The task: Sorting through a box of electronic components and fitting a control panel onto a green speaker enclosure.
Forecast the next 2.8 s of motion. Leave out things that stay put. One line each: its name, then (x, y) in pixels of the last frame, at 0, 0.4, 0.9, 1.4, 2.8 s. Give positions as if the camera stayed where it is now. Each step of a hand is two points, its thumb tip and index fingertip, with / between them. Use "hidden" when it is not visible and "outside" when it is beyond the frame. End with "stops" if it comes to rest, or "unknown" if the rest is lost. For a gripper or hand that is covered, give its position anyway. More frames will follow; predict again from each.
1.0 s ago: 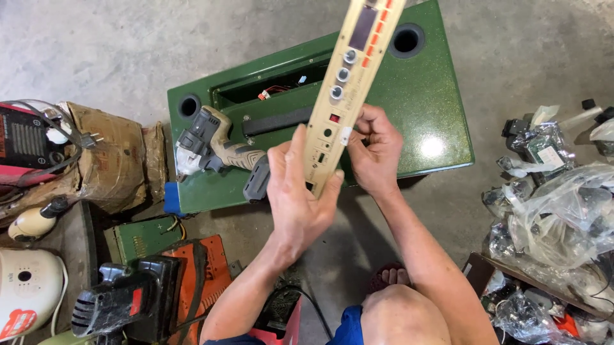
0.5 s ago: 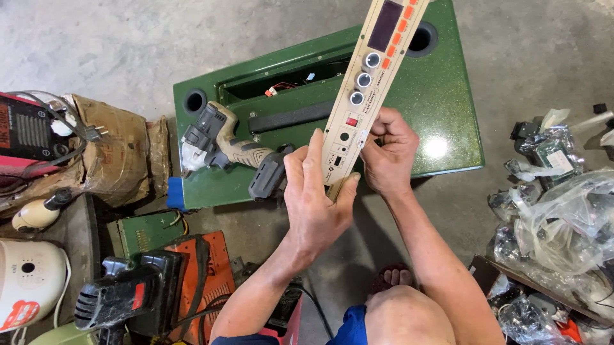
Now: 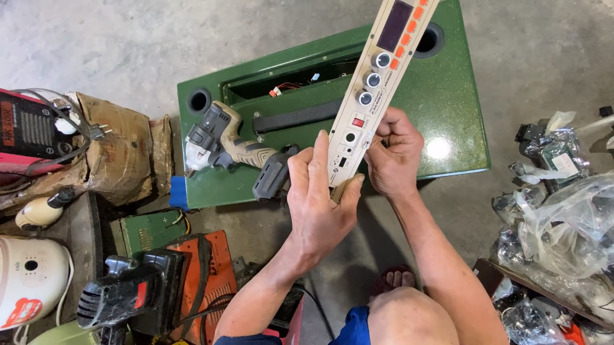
gold control panel with knobs and orange buttons: (380, 81) (376, 81) (376, 81) (379, 64) outside
small red rocker switch: (358, 122) (355, 122) (352, 123) (368, 111) outside
left hand: (356, 173)/(322, 134) (356, 174)/(320, 134) (354, 178)/(317, 135) (342, 145)/(316, 100) outside
right hand: (362, 128)/(370, 116) (362, 128)/(370, 116) (360, 131)/(368, 117) (370, 125)/(380, 110) outside

